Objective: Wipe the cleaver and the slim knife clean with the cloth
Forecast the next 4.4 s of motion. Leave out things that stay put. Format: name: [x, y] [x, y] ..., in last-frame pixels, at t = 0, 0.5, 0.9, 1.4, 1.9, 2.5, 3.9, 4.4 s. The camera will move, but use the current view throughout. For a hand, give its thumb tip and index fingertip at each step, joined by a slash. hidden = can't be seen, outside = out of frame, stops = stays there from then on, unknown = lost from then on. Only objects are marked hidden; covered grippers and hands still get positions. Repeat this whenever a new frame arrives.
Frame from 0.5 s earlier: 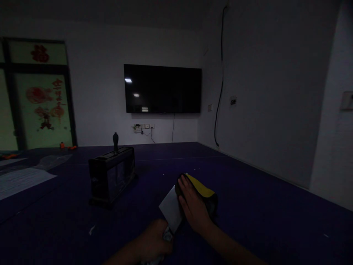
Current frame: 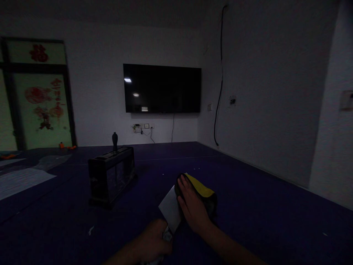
steel cleaver: [172, 210] [172, 210] [171, 210] [172, 210] [170, 209] [172, 209] [159, 199] [155, 197]
yellow and dark grey cloth: [198, 194] [198, 194] [198, 194] [197, 194] [195, 194] [199, 192] [188, 197] [182, 200]
left hand: [169, 253]/[171, 245] [168, 252]/[172, 245] [168, 251]/[171, 245] [168, 250]/[173, 246] [168, 250]/[174, 244] [169, 252]/[172, 248] [166, 233]/[165, 228] [165, 227]/[164, 225]

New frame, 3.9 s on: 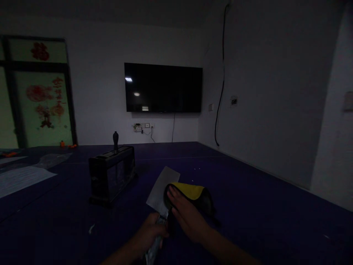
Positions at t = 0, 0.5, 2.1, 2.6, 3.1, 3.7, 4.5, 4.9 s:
steel cleaver: [159, 199] [156, 197] hidden [162, 187] [159, 192] stops
right hand: [173, 211]/[167, 193] [170, 226]/[159, 208] [191, 190]/[186, 192] [190, 190]/[183, 192] [190, 190]/[184, 195] [188, 191]/[183, 195] [174, 209]/[168, 194] [172, 215]/[165, 201]

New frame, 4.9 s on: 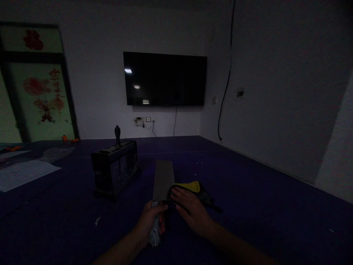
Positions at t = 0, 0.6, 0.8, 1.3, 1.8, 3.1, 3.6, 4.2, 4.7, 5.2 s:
steel cleaver: [162, 189] [165, 190] [165, 190] [163, 190] [166, 191] [169, 193] [172, 196] [169, 193] [173, 196] [173, 196]
left hand: [167, 204]/[164, 208] [170, 211]/[165, 210] [170, 211]/[166, 211] [169, 208]/[164, 208] [169, 213]/[165, 211] [173, 216]/[168, 213] [174, 220]/[169, 215] [173, 214]/[167, 213] [174, 221]/[168, 215] [174, 221]/[169, 215]
right hand: [176, 208]/[169, 196] [178, 202]/[172, 188] [178, 202]/[173, 187] [180, 209]/[169, 195] [180, 202]/[173, 188] [183, 195]/[178, 184] [186, 190]/[183, 178] [183, 195]/[177, 185] [186, 189]/[185, 177] [187, 189]/[184, 176]

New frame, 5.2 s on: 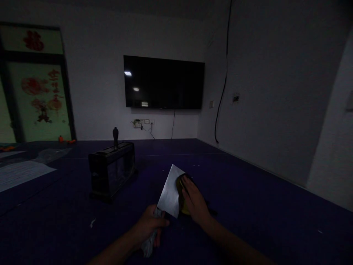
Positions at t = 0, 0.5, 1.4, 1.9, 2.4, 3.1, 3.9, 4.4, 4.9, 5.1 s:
steel cleaver: [169, 198] [167, 196] [170, 200] [164, 195] [161, 193] [164, 196] [164, 198] [171, 203] [172, 203] [170, 201]
left hand: [170, 223]/[164, 218] [169, 219]/[163, 215] [169, 225]/[164, 220] [167, 217]/[162, 213] [165, 214]/[162, 213] [169, 220]/[164, 217] [168, 224]/[164, 218] [168, 231]/[165, 222] stops
right hand: [183, 191]/[181, 179] [181, 195]/[176, 185] [186, 188]/[185, 176] [176, 202]/[170, 189] [177, 216]/[163, 204] [177, 204]/[169, 190] [177, 202]/[171, 189] [182, 192]/[181, 178] [183, 191]/[182, 177] [181, 194]/[178, 181]

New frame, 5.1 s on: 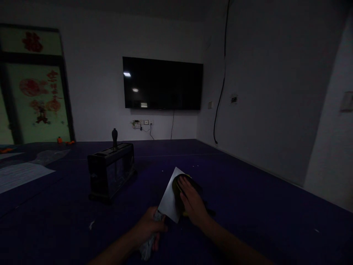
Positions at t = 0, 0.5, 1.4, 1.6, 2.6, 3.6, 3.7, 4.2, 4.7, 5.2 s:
steel cleaver: [169, 202] [168, 200] [168, 191] [167, 191] [165, 191] [165, 205] [164, 204] [167, 206] [170, 206] [165, 205]
yellow and dark grey cloth: [188, 194] [188, 193] [182, 197] [181, 196] hidden [186, 194] [185, 195] [187, 194] [190, 192] [186, 195]
left hand: [168, 230]/[165, 221] [168, 228]/[165, 220] [167, 226]/[169, 224] [167, 225]/[169, 225] [166, 221]/[167, 215] [166, 230]/[166, 222] [167, 228]/[165, 220] [168, 232]/[167, 224] [166, 234]/[166, 225] [167, 230]/[165, 223]
right hand: [180, 195]/[177, 181] [181, 193]/[178, 181] [169, 227]/[157, 209] [168, 228]/[157, 206] unknown

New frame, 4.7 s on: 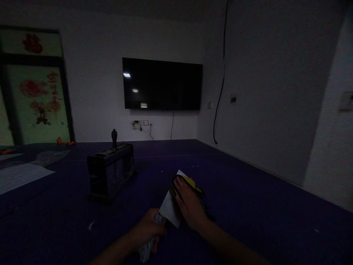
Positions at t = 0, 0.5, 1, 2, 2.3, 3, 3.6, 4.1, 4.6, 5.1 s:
left hand: [166, 234]/[166, 226] [166, 231]/[164, 224] [165, 236]/[165, 228] [166, 236]/[165, 227] [166, 234]/[165, 226] [167, 230]/[163, 224] [166, 240]/[166, 230] stops
right hand: [176, 197]/[174, 181] [172, 205]/[168, 188] [179, 195]/[176, 181] [177, 200]/[172, 187] [176, 201]/[171, 187] [173, 211]/[164, 195] unknown

